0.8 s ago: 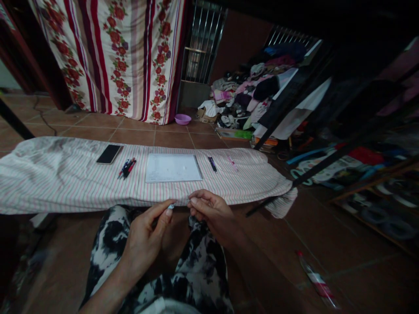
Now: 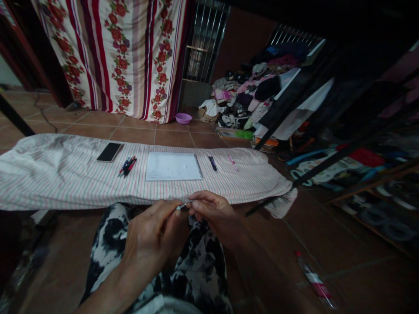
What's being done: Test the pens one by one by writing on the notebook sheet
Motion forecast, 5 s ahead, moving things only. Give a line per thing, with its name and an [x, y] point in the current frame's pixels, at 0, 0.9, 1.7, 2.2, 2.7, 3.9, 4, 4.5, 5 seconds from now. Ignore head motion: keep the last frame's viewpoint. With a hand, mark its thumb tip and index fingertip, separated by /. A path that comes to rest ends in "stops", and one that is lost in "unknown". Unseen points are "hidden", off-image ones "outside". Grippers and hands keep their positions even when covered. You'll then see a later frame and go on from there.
left hand: [178, 213]/[186, 204] [178, 212]/[185, 204] [177, 210]/[185, 205] [176, 210]/[184, 208] [177, 211]/[184, 211] [182, 213]/[184, 208] [182, 214]/[186, 209] [183, 215]/[188, 212] [186, 214]/[189, 215]
right hand: [192, 203]/[190, 200] [191, 203]/[187, 201] [189, 203]/[187, 200] [188, 205]/[186, 201] [187, 207]/[183, 205] [188, 206]/[182, 209] [188, 207]/[182, 206] [186, 209]/[184, 211] [185, 208]/[181, 208]

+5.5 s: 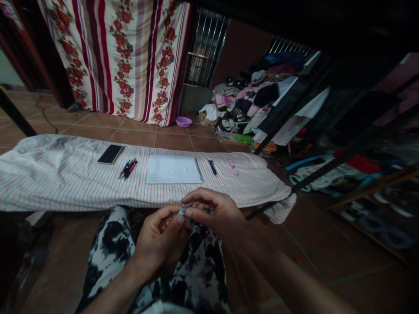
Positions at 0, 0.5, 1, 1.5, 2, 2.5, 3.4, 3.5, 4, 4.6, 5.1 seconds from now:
light blue pen: [181, 213] [179, 212] [179, 211] [179, 210] [180, 211] [178, 207] [181, 170] [180, 169] [179, 172] [180, 173] [177, 178]
left hand: [187, 216]/[188, 216] [186, 215]/[185, 216] [183, 215]/[185, 214] [184, 214]/[185, 213] [188, 214]/[187, 214] [183, 211]/[187, 206] [184, 170]/[182, 177] stops
right hand: [184, 210]/[182, 204] [182, 211]/[180, 208] [183, 211]/[179, 206] [183, 208]/[179, 206] [185, 208]/[182, 210] [183, 200]/[181, 201] [183, 168]/[180, 170] stops

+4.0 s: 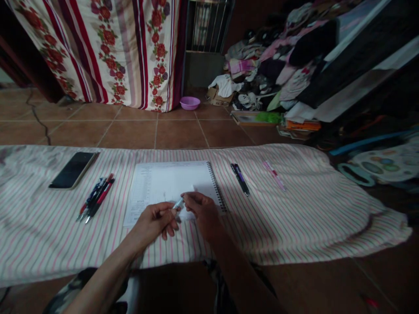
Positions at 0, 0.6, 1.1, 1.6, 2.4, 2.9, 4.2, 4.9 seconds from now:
light blue pen: [177, 206] [180, 208] [173, 222] [173, 222] [182, 201] [182, 199] [164, 197] [161, 196]
left hand: [182, 210]/[181, 214] [184, 213]/[184, 213] [185, 207]/[184, 215] [185, 206]/[184, 205] [185, 199]/[185, 205] [187, 199]/[186, 205] [169, 195]/[169, 199] [163, 196]/[165, 199]
right hand: [185, 196]/[182, 197] [190, 195]/[186, 197] [188, 197]/[185, 200] [186, 197]/[184, 201] [188, 195]/[182, 193] [186, 195]/[181, 194] [204, 181]/[203, 179] [192, 186]/[187, 183]

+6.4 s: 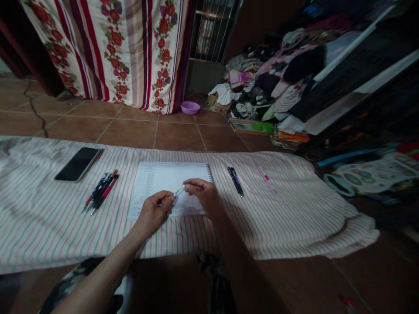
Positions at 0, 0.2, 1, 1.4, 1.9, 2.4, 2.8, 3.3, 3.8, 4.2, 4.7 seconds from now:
small pale pen tip cone: [183, 187] [183, 188] [179, 191] [177, 194] hidden hidden hidden hidden hidden hidden hidden
right hand: [187, 186]/[184, 184] [186, 187]/[183, 185] [183, 191]/[180, 189] [180, 193]/[177, 191] [181, 192]/[179, 190] [180, 193]/[179, 192] [180, 195]/[178, 191] [179, 194]/[179, 197] [180, 196]/[177, 191] stops

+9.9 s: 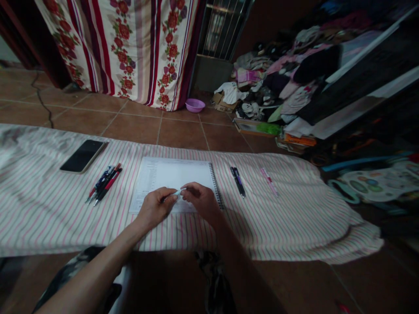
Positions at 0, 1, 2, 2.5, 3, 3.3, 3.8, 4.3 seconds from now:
light blue pen: [177, 193] [177, 197] [175, 190] [183, 190] [180, 240] outside hidden hidden
left hand: [177, 197]/[180, 195] [175, 200]/[179, 197] [179, 193]/[175, 189] [178, 194]/[178, 194] [167, 264]/[170, 234] unknown
right hand: [182, 192]/[181, 192] [179, 189]/[183, 206] [180, 191]/[177, 188] [194, 182]/[192, 181] [216, 232]/[210, 218] unknown

